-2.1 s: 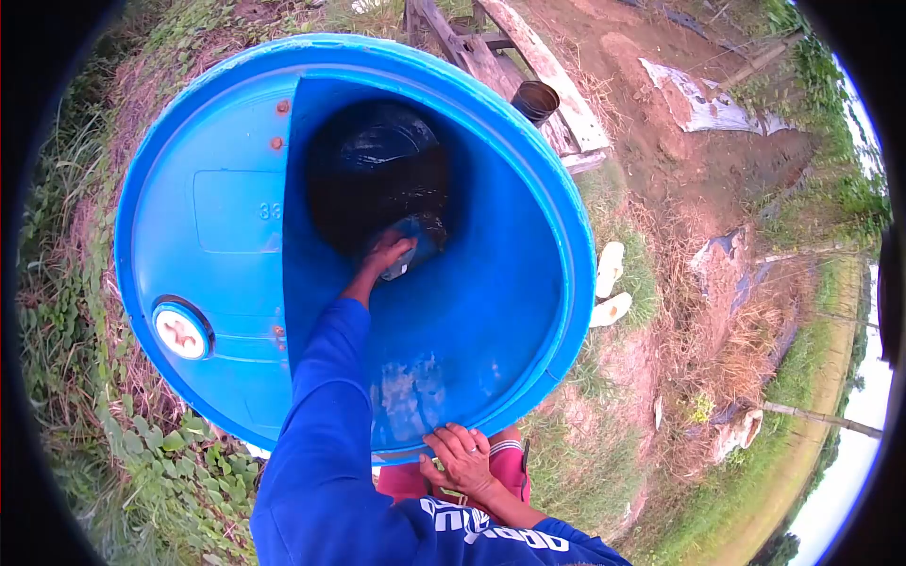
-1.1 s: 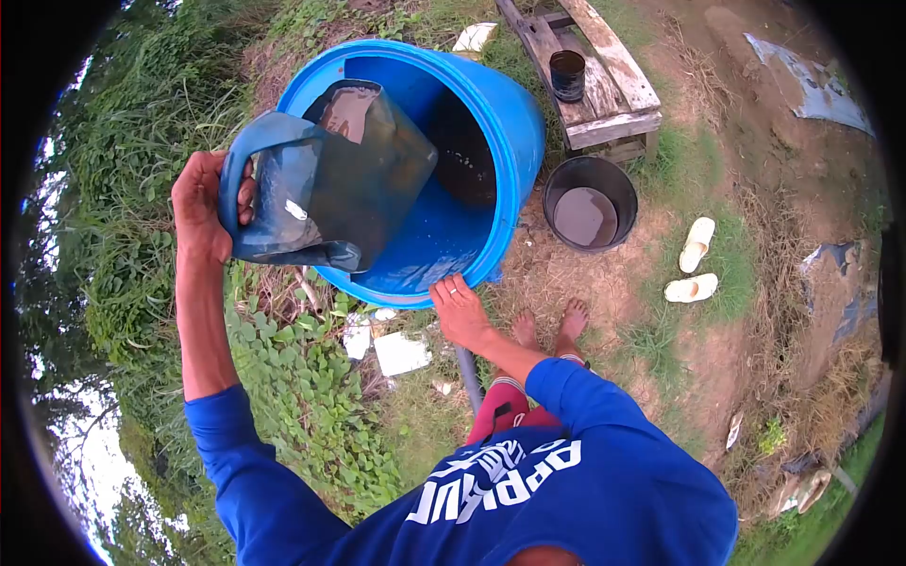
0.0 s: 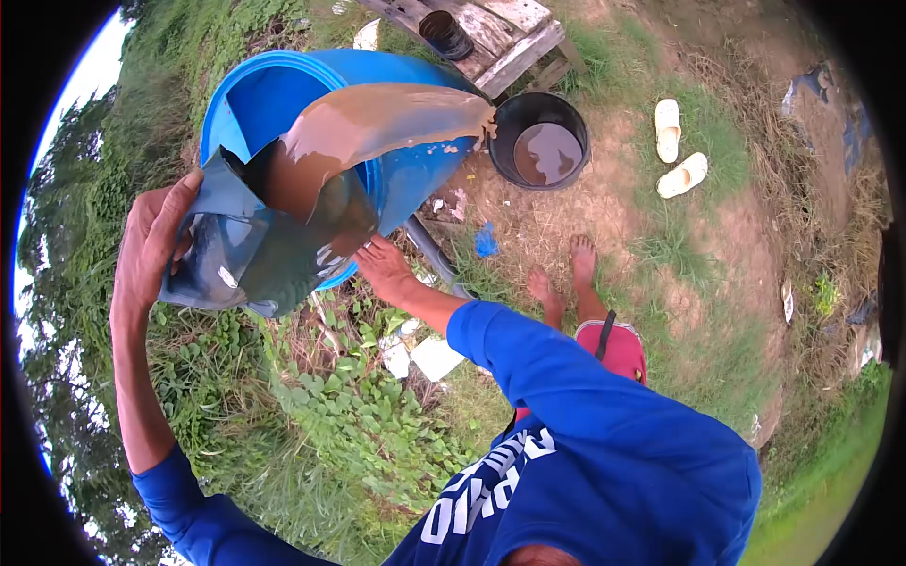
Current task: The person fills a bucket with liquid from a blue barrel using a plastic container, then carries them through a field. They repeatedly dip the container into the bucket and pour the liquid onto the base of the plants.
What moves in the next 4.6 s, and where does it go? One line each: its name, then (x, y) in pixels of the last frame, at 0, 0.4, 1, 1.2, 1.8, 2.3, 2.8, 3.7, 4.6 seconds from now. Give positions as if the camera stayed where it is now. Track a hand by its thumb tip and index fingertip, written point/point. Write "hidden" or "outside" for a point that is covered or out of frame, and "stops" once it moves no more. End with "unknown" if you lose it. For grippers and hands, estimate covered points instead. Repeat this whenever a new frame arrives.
cut-open blue plastic jug: (269, 231) (281, 225) (309, 200) (310, 203) (296, 226) (312, 227) (296, 228) (287, 162) (385, 189)
large blue barrel: (347, 149) (339, 146) (344, 135) (344, 131) (351, 129) (358, 131) (356, 136) (336, 157) (358, 192)
left hand: (190, 172)/(182, 232) (238, 161)/(206, 215) (296, 109)/(228, 165) (300, 101)/(226, 155) (328, 122)/(244, 167) (375, 126)/(285, 139) (369, 122)/(272, 134) (269, 133)/(247, 175) (418, 189)/(409, 185)
right hand: (369, 266)/(358, 246) (373, 261)/(354, 236) (369, 259)/(355, 239) (368, 254)/(354, 233) (373, 258)/(359, 238) (379, 270)/(365, 249) (379, 276)/(363, 247) (383, 282)/(367, 253) (404, 297)/(395, 279)

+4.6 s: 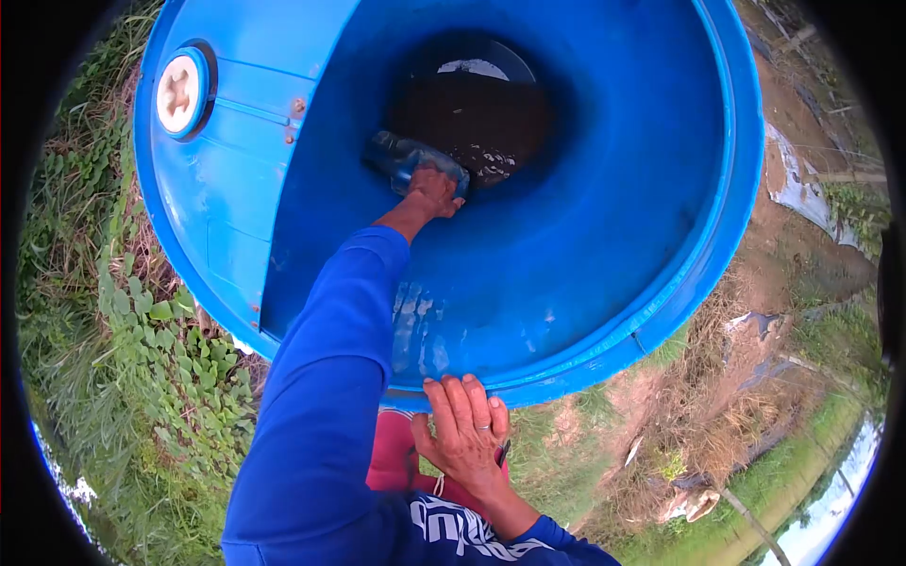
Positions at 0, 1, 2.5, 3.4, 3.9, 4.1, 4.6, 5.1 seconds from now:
cut-open blue plastic jug: (415, 163) (413, 151) (429, 149) (503, 160) hidden hidden (88, 294) (293, 374)
large blue barrel: (446, 177) (489, 205) hidden (427, 65) outside outside outside outside
left hand: (460, 204)/(446, 184) (454, 198)/(450, 191) (479, 180)/(471, 171) (504, 128)/(496, 141) unknown
right hand: (430, 412)/(436, 384) (425, 432)/(423, 398) unknown

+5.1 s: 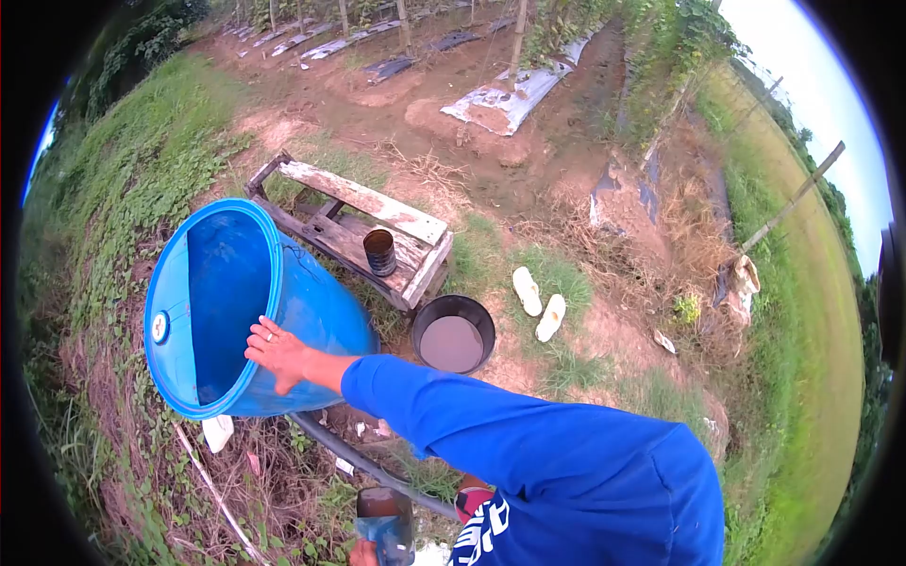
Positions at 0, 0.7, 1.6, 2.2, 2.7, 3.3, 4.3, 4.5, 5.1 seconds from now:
cut-open blue plastic jug: (384, 526) (415, 422) (359, 443) (328, 454) (317, 452) (274, 374) (147, 391) (145, 392) (146, 360)
large blue barrel: (259, 311) (265, 329) stops
left hand: (368, 540)/(369, 540) (450, 395)/(430, 406) (467, 334)/(430, 341) (461, 322)/(428, 329) (469, 319)/(438, 324) (234, 262)/(244, 311) (87, 343)/(95, 347) (97, 337)/(101, 357) (137, 252)/(122, 247)
right hand: (283, 384)/(250, 352) (631, 412)/(639, 411) (591, 341)/(584, 346) (571, 364)/(569, 367) (558, 351)/(556, 355) (573, 337)/(573, 342) (563, 318)/(563, 322) (562, 321)/(560, 325) (555, 306)/(552, 312)

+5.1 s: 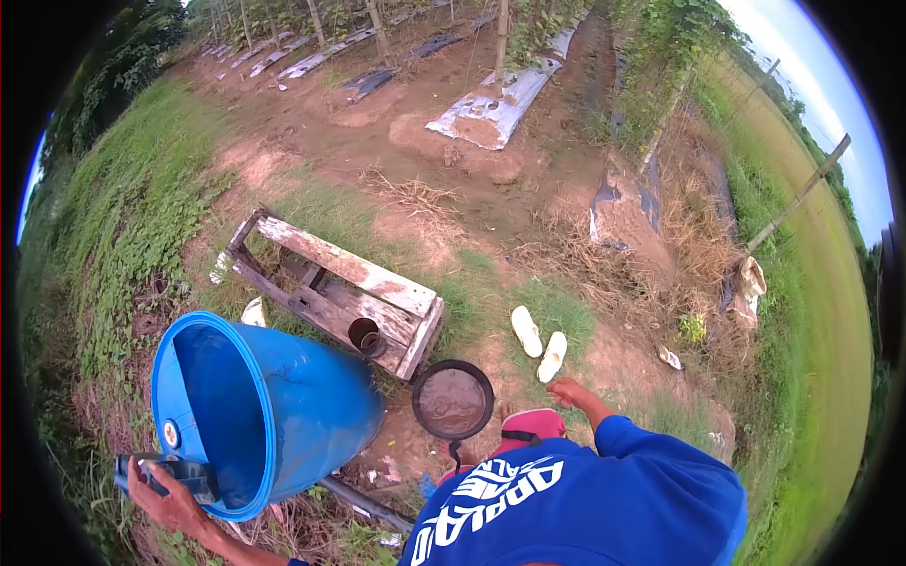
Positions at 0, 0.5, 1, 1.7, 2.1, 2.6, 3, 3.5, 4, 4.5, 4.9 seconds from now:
black bucket: (453, 399) (453, 399) (453, 399) (453, 399) (453, 399) (451, 399) (461, 405) (467, 412) (454, 401) (447, 396) (450, 394)
dark ribbed tin can: (367, 337) (367, 337) (367, 337) (365, 335) (368, 361) (408, 484) (423, 507) (424, 487) (423, 492) (416, 485) (422, 493)
left hand: (145, 468)/(129, 462) (403, 419)/(390, 407) (474, 415)/(464, 411) (385, 340)/(369, 333) (379, 362)/(375, 365) (413, 480)/(413, 487) (423, 505)/(425, 511) (424, 488)/(421, 490) (422, 484)/(419, 487) (409, 463)/(408, 467) (406, 447)/(406, 451)
right hand: (549, 388)/(548, 389) (569, 373)/(567, 380) (571, 361)/(571, 365) (535, 388)/(535, 391) (509, 393)/(508, 395) (451, 361)/(455, 360) (454, 357)/(460, 365) (473, 368)/(475, 373) (469, 355)/(477, 368) (462, 385)/(480, 383) (456, 397)/(462, 395)

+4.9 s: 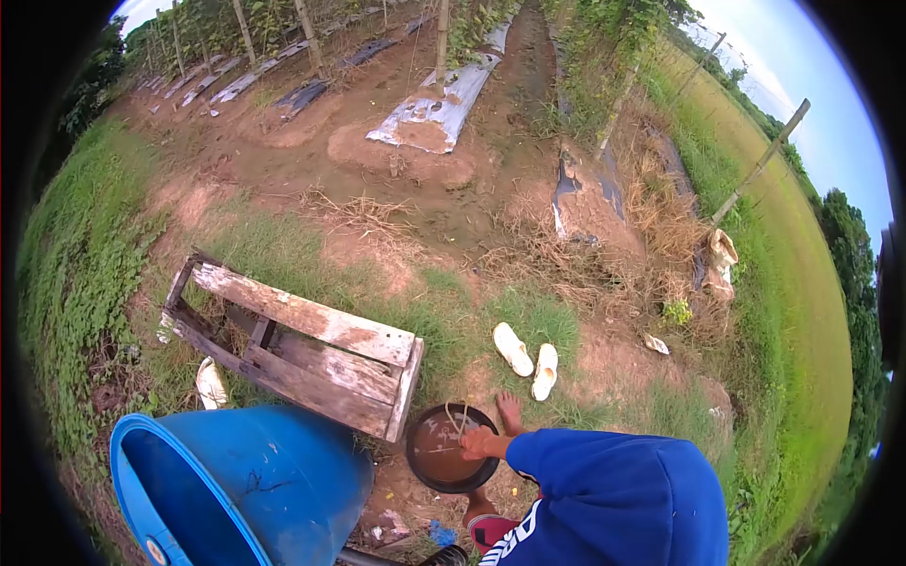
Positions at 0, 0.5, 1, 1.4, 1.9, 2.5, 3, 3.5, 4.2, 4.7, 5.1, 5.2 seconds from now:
black bucket: (453, 447) (451, 448) (449, 452) (449, 453) (453, 447) (458, 445) (478, 424) (537, 338) (568, 268) (557, 262) (553, 251) (552, 236)
dark ribbed tin can: (447, 558) outside outside outside outside outside (498, 556) (470, 454) (375, 168) (400, 124) (431, 116) (434, 118)
left hand: (421, 521)/(420, 523) (419, 527)/(421, 530) (427, 533)/(432, 536) (434, 543)/(440, 546) outside outside outside (455, 489)/(461, 505) (358, 193)/(352, 209) (389, 131)/(381, 140) (425, 123)/(417, 128) (428, 125)/(421, 129)
right hand: (463, 454)/(468, 448) (456, 455)/(461, 445) (457, 463)/(465, 456) (447, 449)/(452, 431) (444, 459)/(452, 456) (457, 467)/(471, 468) (484, 435)/(493, 435) (541, 331)/(550, 335) (606, 246)/(608, 257) (598, 246)/(593, 250) (586, 236)/(577, 239) (579, 219)/(571, 220)

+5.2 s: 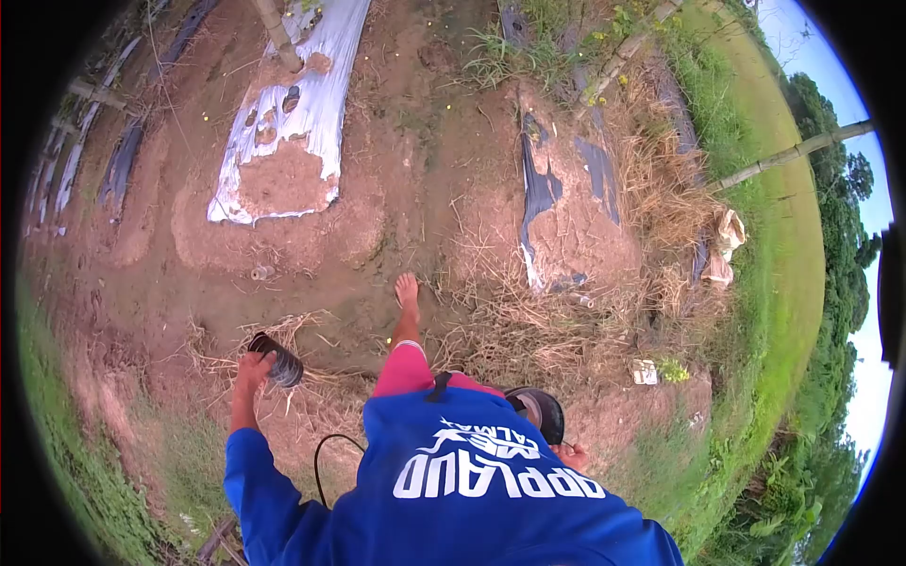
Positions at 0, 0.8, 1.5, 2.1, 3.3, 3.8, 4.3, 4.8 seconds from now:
black bucket: (535, 415) (497, 84) outside outside outside outside outside outside
dark ribbed tin can: (275, 359) outside outside outside outside outside outside outside
left hand: (273, 354)/(268, 370) outside/(414, 1) outside outside outside outside outside outside
right hand: (576, 445)/(564, 448) (529, 84)/(529, 90) outside outside outside outside outside outside

